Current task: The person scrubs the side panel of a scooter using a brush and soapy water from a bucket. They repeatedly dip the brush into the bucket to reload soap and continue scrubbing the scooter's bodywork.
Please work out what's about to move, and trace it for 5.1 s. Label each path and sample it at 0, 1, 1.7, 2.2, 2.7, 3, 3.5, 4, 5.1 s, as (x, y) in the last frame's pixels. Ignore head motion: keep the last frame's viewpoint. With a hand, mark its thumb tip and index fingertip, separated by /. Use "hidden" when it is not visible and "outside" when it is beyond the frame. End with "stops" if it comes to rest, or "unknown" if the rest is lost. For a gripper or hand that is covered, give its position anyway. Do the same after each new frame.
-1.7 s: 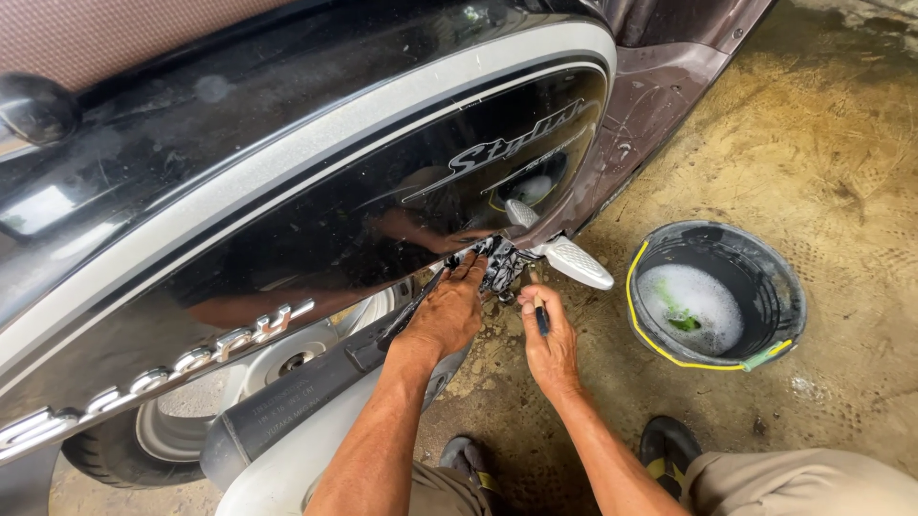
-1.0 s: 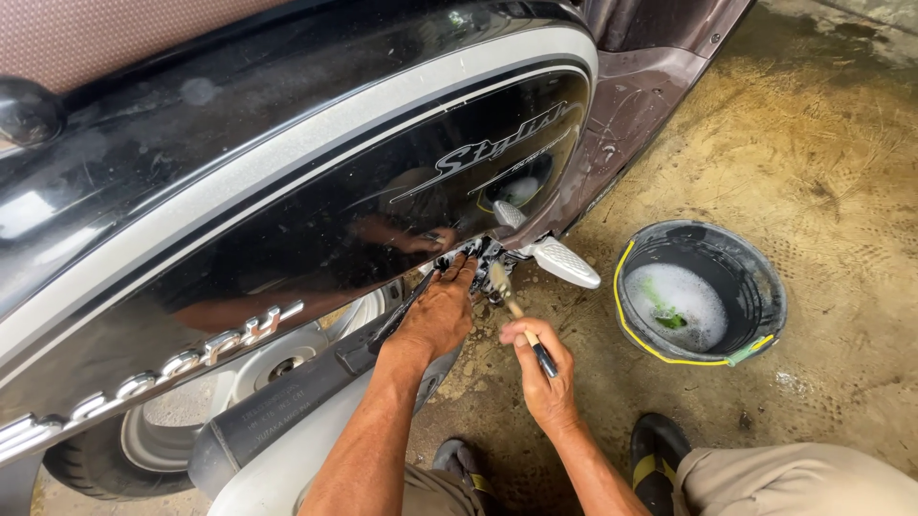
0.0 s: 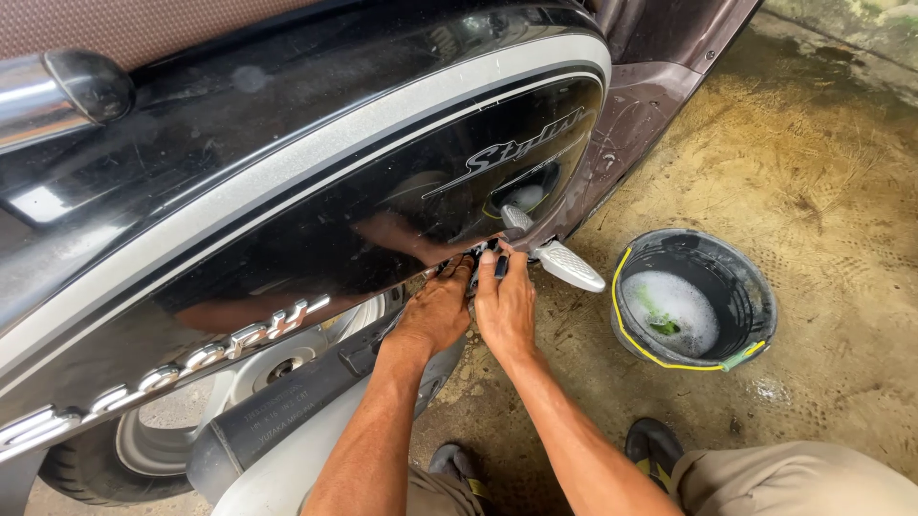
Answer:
paintbrush with black-tipped wooden handle: (499, 264) (477, 295) (470, 288) (489, 312) (498, 320) (490, 343) (504, 343) (520, 326) (538, 312)
left hand: (456, 302)/(467, 266) (454, 298)/(454, 264) (452, 290)/(444, 294) (451, 291)/(458, 270) (453, 293)/(456, 255) stops
right hand: (488, 256)/(497, 247) (475, 310)/(463, 294) (469, 305)/(457, 288) (490, 339)/(475, 323) (489, 347)/(484, 335) (487, 365)/(482, 356) (500, 362)/(495, 353) (516, 336)/(508, 332) (553, 306)/(532, 305)

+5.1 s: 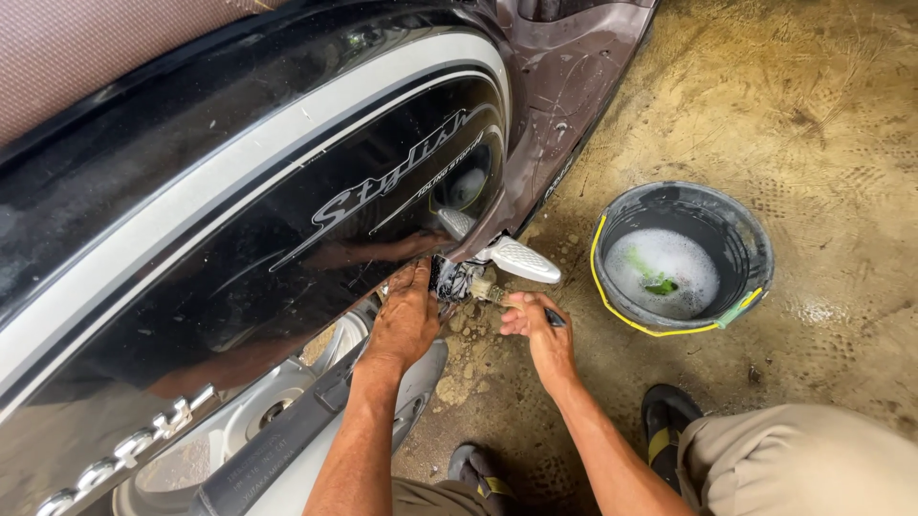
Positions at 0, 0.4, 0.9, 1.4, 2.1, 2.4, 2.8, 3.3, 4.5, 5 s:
paintbrush with black-tipped wooden handle: (514, 304) (508, 305) (508, 301) (505, 302) (499, 300) (501, 303) (498, 305) (496, 312) (488, 311) (487, 320)
right hand: (528, 295)/(508, 297) (512, 303)/(496, 303) (528, 297)/(507, 292) (522, 300)/(505, 290) (502, 304)/(492, 293) (503, 305)/(496, 295) (501, 310)/(493, 299) (501, 311)/(489, 306) (490, 317)/(481, 310) (488, 325)/(479, 323)

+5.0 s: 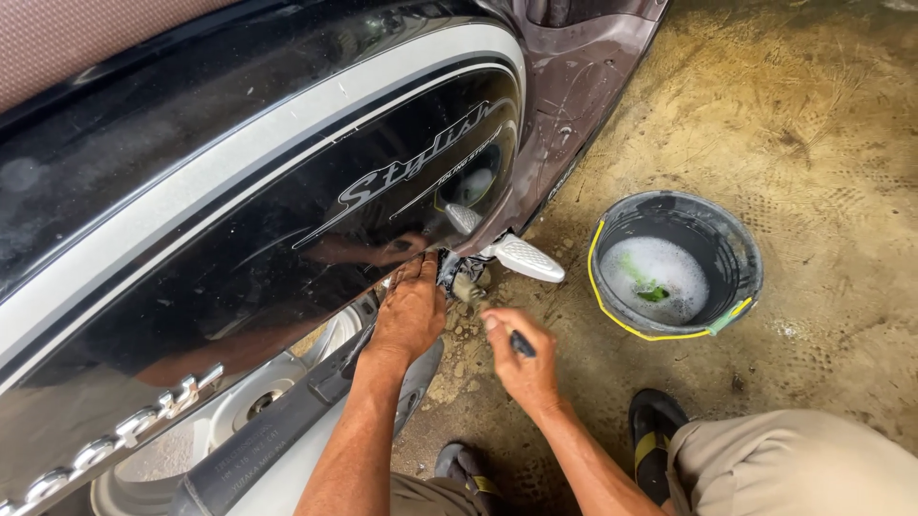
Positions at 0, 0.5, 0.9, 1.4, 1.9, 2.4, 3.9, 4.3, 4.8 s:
paintbrush with black-tipped wooden handle: (492, 315) (499, 307) (501, 306) (495, 314) (493, 313) (498, 307) (501, 304) (493, 306) (550, 304)
left hand: (440, 294)/(431, 254) (442, 294)/(433, 257) (442, 295)/(432, 256) (442, 293)/(433, 254) (442, 291)/(433, 254) (440, 295)/(432, 254) (444, 293)/(436, 255) (449, 298)/(432, 250) (484, 312)/(456, 268)
right hand: (493, 321)/(484, 318) (498, 314)/(489, 310) (500, 313)/(492, 306) (495, 319)/(486, 315) (491, 316)/(484, 309) (500, 312)/(491, 309) (496, 315)/(489, 309) (485, 314)/(480, 305) (548, 310)/(543, 310)

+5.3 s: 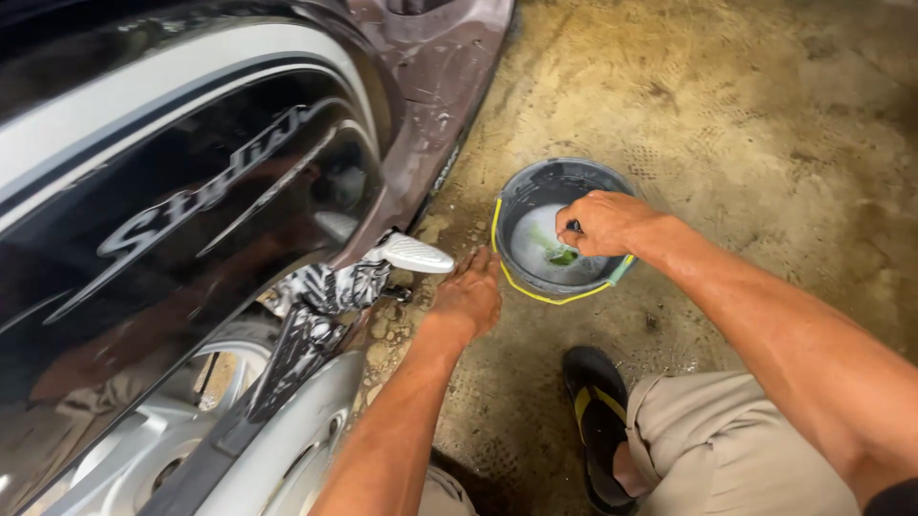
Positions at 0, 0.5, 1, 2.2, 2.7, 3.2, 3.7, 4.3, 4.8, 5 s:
paintbrush with black-tipped wooden handle: (571, 232) (588, 230) (574, 234) (579, 219) (583, 223) (571, 226) (525, 266) (332, 350) (356, 337) (348, 346)
left hand: (496, 299)/(490, 254) (552, 274)/(550, 253) (548, 268)/(540, 255) (535, 255)/(537, 255) (548, 271)/(544, 259) (533, 270)/(536, 244) (488, 318)/(491, 296) (312, 349)/(297, 321) (309, 330)/(304, 296) (310, 336)/(310, 285)
right hand: (569, 240)/(571, 243) (582, 232)/(592, 236) (572, 237)/(577, 242) (576, 220)/(577, 220) (579, 219)/(584, 228) (570, 229)/(568, 228) (532, 277)/(530, 276) (332, 358)/(323, 367) (354, 336)/(356, 326) (355, 368)/(351, 357)

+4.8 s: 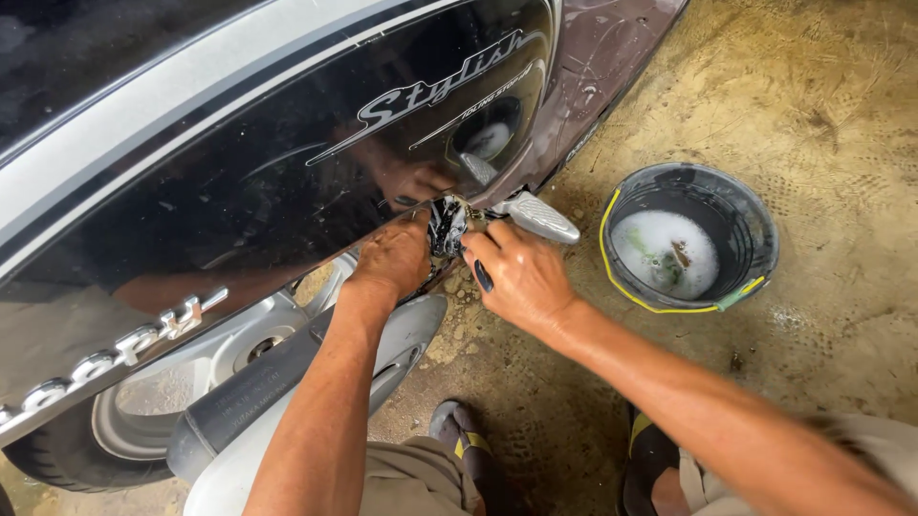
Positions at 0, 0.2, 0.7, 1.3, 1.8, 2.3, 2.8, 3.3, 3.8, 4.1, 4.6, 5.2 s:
paintbrush with black-tipped wooden handle: (475, 255) (460, 264) (460, 274) (469, 302) (480, 292) (466, 297) (451, 291) (447, 261) (457, 250) (449, 250) (441, 251) (430, 262)
left hand: (422, 244)/(423, 216) (428, 246)/(438, 204) (426, 251)/(440, 204) (430, 249)/(441, 207) (431, 253)/(436, 213) (426, 249)/(435, 210) (388, 254)/(388, 241) (401, 261)/(390, 266) (398, 266)/(392, 268) (396, 264)/(395, 267) (403, 264)/(400, 265) (404, 257)/(412, 255)
right hand: (475, 253)/(476, 246) (460, 285)/(458, 275) (461, 292)/(454, 285) (481, 323)/(465, 319) (488, 319)/(476, 314) (472, 321)/(467, 321) (455, 314)/(445, 312) (443, 275)/(427, 266) (449, 254)/(434, 247) (445, 256)/(429, 250) (434, 253)/(421, 248) (422, 265)/(413, 255)

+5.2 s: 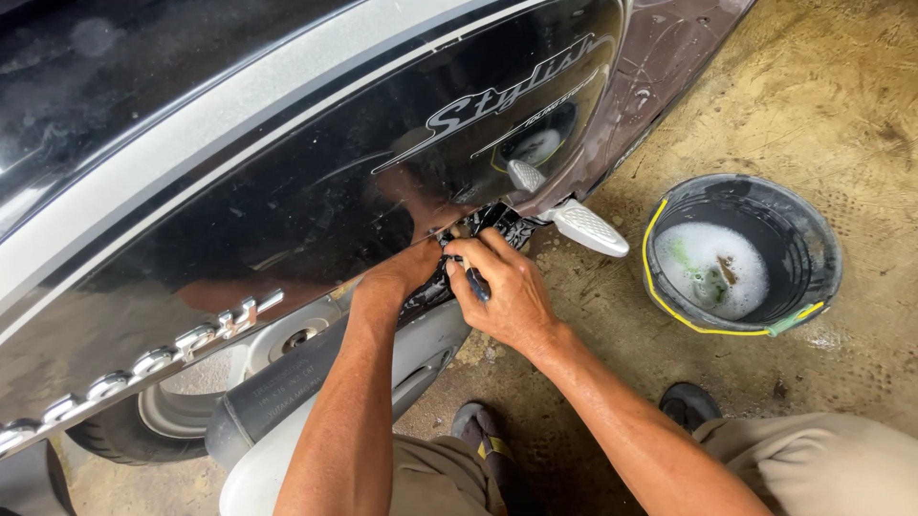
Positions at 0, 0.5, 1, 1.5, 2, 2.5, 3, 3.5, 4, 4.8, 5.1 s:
paintbrush with black-tipped wooden handle: (465, 262) (457, 244) (457, 235) (458, 219) (481, 238) (483, 243) (483, 247) (476, 245) (469, 239) (451, 226) (448, 212)
left hand: (433, 252)/(441, 249) (444, 215)/(471, 188) (457, 220)/(439, 179) (461, 242)/(446, 203) (468, 248)/(450, 214) (464, 254)/(446, 214) (469, 261)/(446, 228) (474, 276)/(446, 227) (467, 261)/(448, 221) (462, 247)/(441, 211) (463, 249)/(449, 217)
right hand: (456, 265)/(447, 254) (450, 237)/(440, 229) (450, 231)/(437, 223) (444, 213)/(449, 207) (480, 246)/(469, 240) (473, 252)/(467, 246) (481, 260)/(471, 256) (470, 249)/(459, 241) (455, 238)/(452, 230) (440, 218)/(441, 203) (430, 203)/(436, 200)

